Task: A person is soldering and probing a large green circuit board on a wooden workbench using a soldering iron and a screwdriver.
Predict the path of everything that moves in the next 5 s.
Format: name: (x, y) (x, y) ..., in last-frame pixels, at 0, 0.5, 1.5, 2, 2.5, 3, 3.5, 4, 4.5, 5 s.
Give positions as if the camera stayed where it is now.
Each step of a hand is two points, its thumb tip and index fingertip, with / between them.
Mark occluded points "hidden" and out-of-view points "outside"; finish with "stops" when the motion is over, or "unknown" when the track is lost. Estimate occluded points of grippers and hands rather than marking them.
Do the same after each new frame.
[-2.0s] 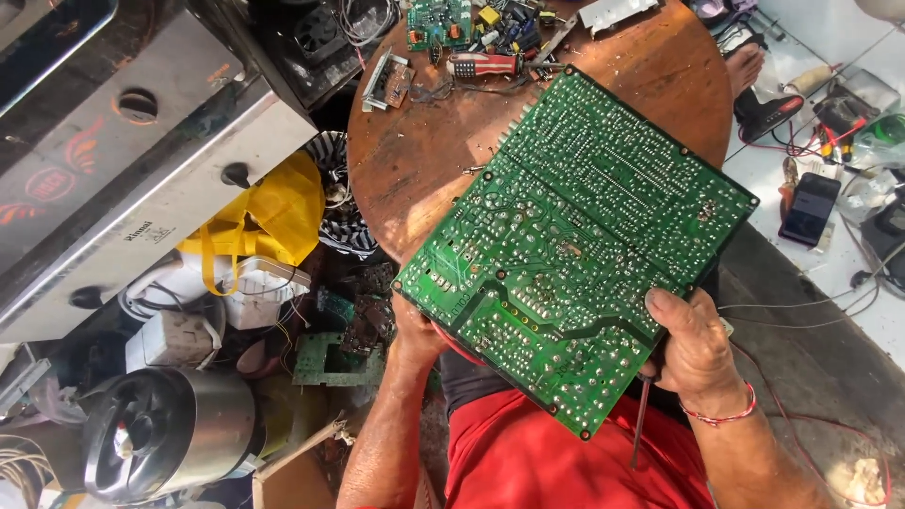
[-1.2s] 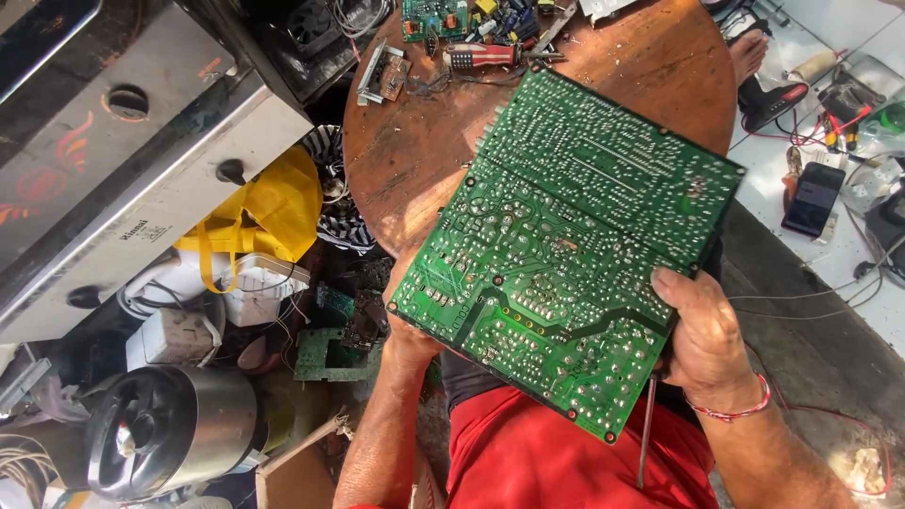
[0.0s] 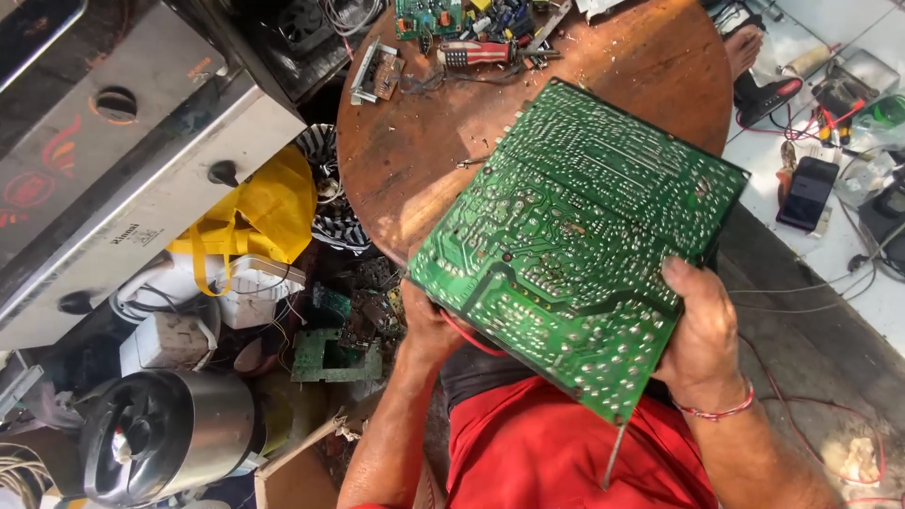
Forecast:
large green circuit board: (577, 233) (573, 242) (562, 236) (546, 222) (517, 204) (514, 232) (461, 204) (324, 213) (313, 244) (407, 209)
black-handled screwdriver: (621, 436) (617, 438) (612, 420) (650, 362) (638, 334) (647, 380) (592, 321) (525, 199) (488, 107) (488, 107)
left hand: (452, 278)/(430, 244) (450, 278)/(426, 242) (477, 322)/(439, 241) (450, 283)/(454, 235) (442, 300)/(438, 234) (430, 387)/(453, 288) (454, 369)/(438, 315) (418, 353)/(388, 336) (369, 372)/(353, 383) (426, 345)/(388, 299)
right hand: (670, 269)/(641, 252) (649, 297)/(672, 268) (648, 251)/(621, 226) (630, 209)/(609, 186) (592, 174)/(580, 193) (599, 201)/(548, 170) (570, 143)/(544, 157) (474, 132)/(472, 105) (486, 133)/(485, 101) (682, 174)/(618, 153)

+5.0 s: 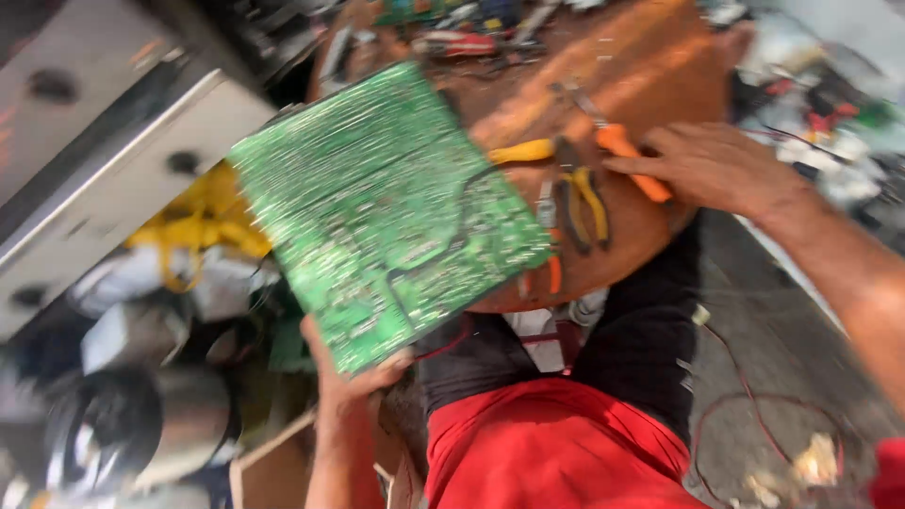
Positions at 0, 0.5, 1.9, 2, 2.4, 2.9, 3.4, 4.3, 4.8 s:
large green circuit board: (385, 212) (374, 194) (360, 168) (362, 166) (346, 160) (364, 162) (354, 154) (358, 154) (378, 164)
orange soldering iron: (615, 141) (694, 245) (581, 383) (582, 382) (584, 376) (571, 368) (585, 363) (588, 372) (601, 375)
left hand: (404, 359)/(364, 308) (438, 326)/(391, 281) (463, 323)/(449, 288) (462, 325)/(444, 280) (457, 319)/(422, 303) (463, 310)/(457, 283) (456, 312)/(426, 309) (460, 320)/(459, 304) (464, 337)/(468, 319)
right hand: (676, 180)/(611, 156) (695, 301)/(698, 272) (593, 427)/(597, 396) (590, 428)/(597, 397) (586, 416)/(594, 392) (569, 406)/(576, 382) (584, 407)/(595, 381) (593, 418)/(602, 390) (614, 419)/(617, 388)

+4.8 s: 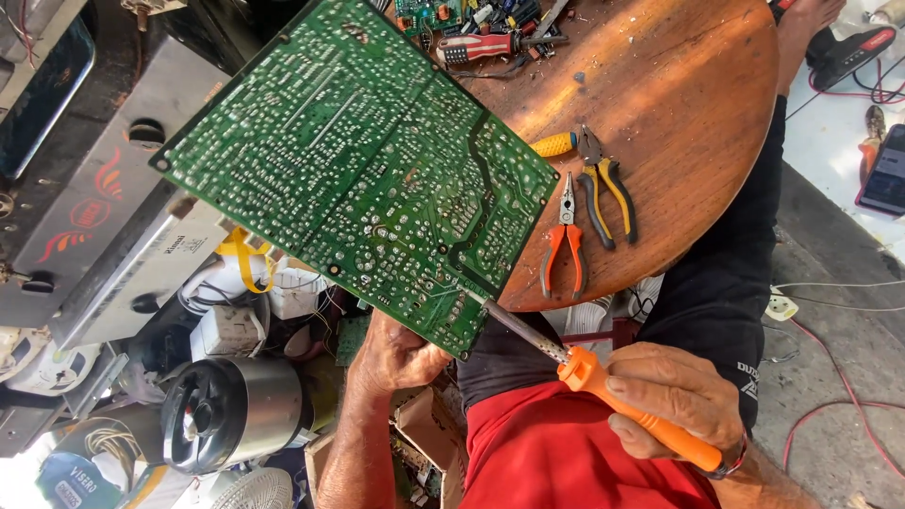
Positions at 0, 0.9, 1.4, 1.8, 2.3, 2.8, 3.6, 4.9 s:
large green circuit board: (371, 177) (406, 190) (391, 188) (366, 182) (387, 181) (413, 187) (374, 180) (350, 221)
orange soldering iron: (585, 372) (590, 380) (576, 384) (587, 360) (583, 364) (599, 358) (602, 362) (561, 374)
left hand: (454, 333)/(466, 316) (455, 354)/(472, 320) (453, 349)/(460, 303) (458, 327)/(450, 278) (450, 339)/(463, 311) (455, 348)/(473, 324) (486, 306)/(465, 326) (489, 307)/(497, 291)
right hand: (614, 417)/(613, 386) (623, 424)/(618, 394) (600, 430)/(598, 403) (595, 403)/(597, 377) (614, 409)/(613, 376) (643, 397)/(628, 360) (628, 417)/(633, 372) (577, 418)/(580, 392)

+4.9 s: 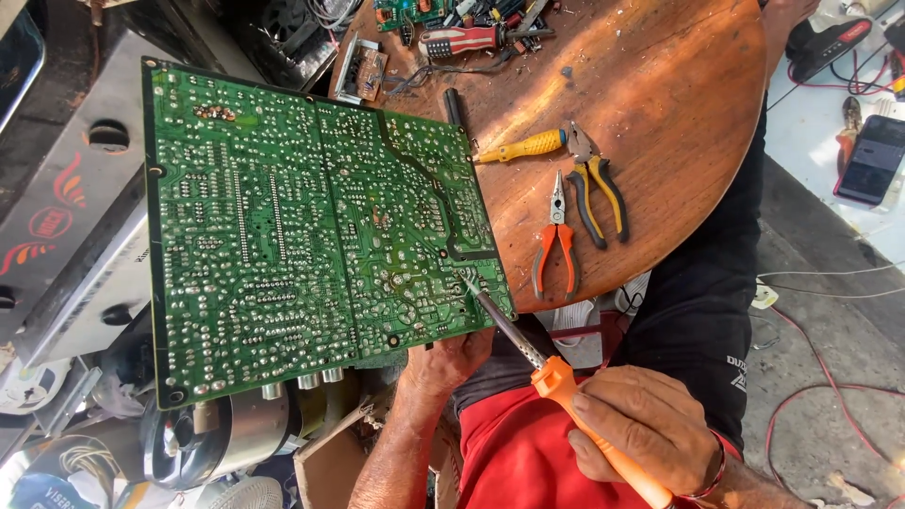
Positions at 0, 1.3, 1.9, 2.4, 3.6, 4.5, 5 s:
large green circuit board: (332, 226) (385, 191) (402, 204) (400, 218) (400, 205) (439, 204) (433, 201)
orange soldering iron: (559, 382) (528, 258) (529, 250) (512, 253) (504, 209) (568, 313) (565, 340)
left hand: (481, 311)/(489, 295) (519, 297)/(472, 273) (522, 283)/(475, 269) (525, 303)/(469, 263) (491, 279)/(445, 243) (492, 287)/(455, 262) (474, 286)/(469, 277)
right hand: (575, 426)/(579, 402) (517, 301)/(510, 291) (511, 278)/(499, 279) (502, 288)/(491, 290) (487, 250)/(490, 241) (581, 377)/(563, 329) (584, 376)/(580, 344)

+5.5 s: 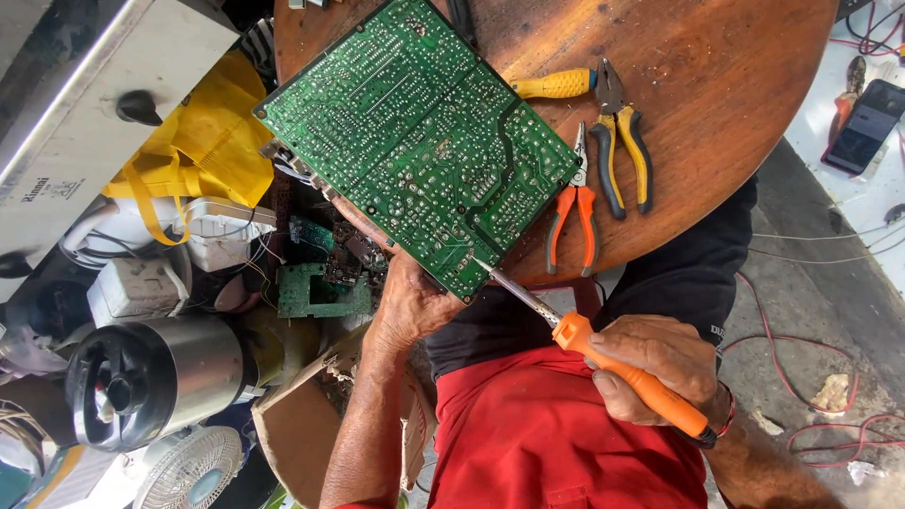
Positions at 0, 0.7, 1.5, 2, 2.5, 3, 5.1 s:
orange soldering iron: (577, 335) (572, 337) (577, 339) (569, 345) (558, 336) (605, 301) (569, 293)
left hand: (472, 267)/(466, 244) (469, 271)/(462, 242) (470, 271)/(464, 236) (474, 272)/(467, 232) (477, 267)/(469, 249) (466, 269)/(446, 226) (480, 227)/(466, 215)
right hand: (596, 373)/(596, 337) (594, 367)/(592, 342) (607, 368)/(629, 342) (583, 381)/(584, 351) (558, 374)/(571, 357) (593, 349)/(611, 326) (559, 346)/(569, 318)

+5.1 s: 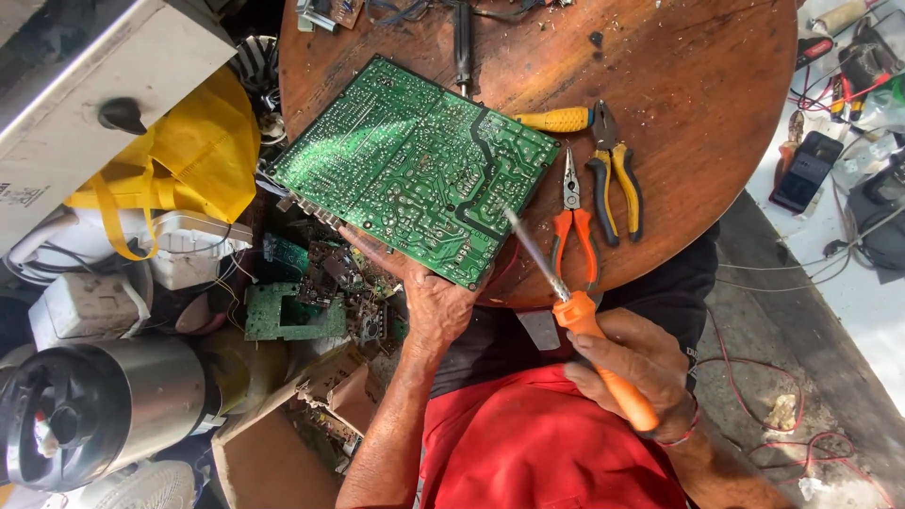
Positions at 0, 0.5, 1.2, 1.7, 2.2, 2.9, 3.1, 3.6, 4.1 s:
large green circuit board: (417, 167) (419, 170) (410, 170) (408, 174) (406, 181) (391, 199) (388, 195) (362, 211) (360, 208)
orange soldering iron: (577, 315) (481, 280) (483, 271) (486, 276) (497, 277) (515, 266) (525, 238) (521, 206) (524, 208)
left hand: (481, 250)/(468, 238) (502, 279)/(460, 247) (501, 276)/(454, 253) (512, 275)/(463, 240) (504, 285)/(460, 268) (499, 288)/(450, 268) (508, 283)/(456, 267) (514, 268)/(413, 219) (511, 289)/(426, 232)
right hand: (567, 367)/(579, 339) (487, 312)/(469, 304) (488, 307)/(474, 303) (491, 313)/(476, 308) (491, 300)/(489, 309) (502, 307)/(516, 300) (506, 284)/(525, 272) (502, 245)/(527, 230) (505, 248)/(528, 232)

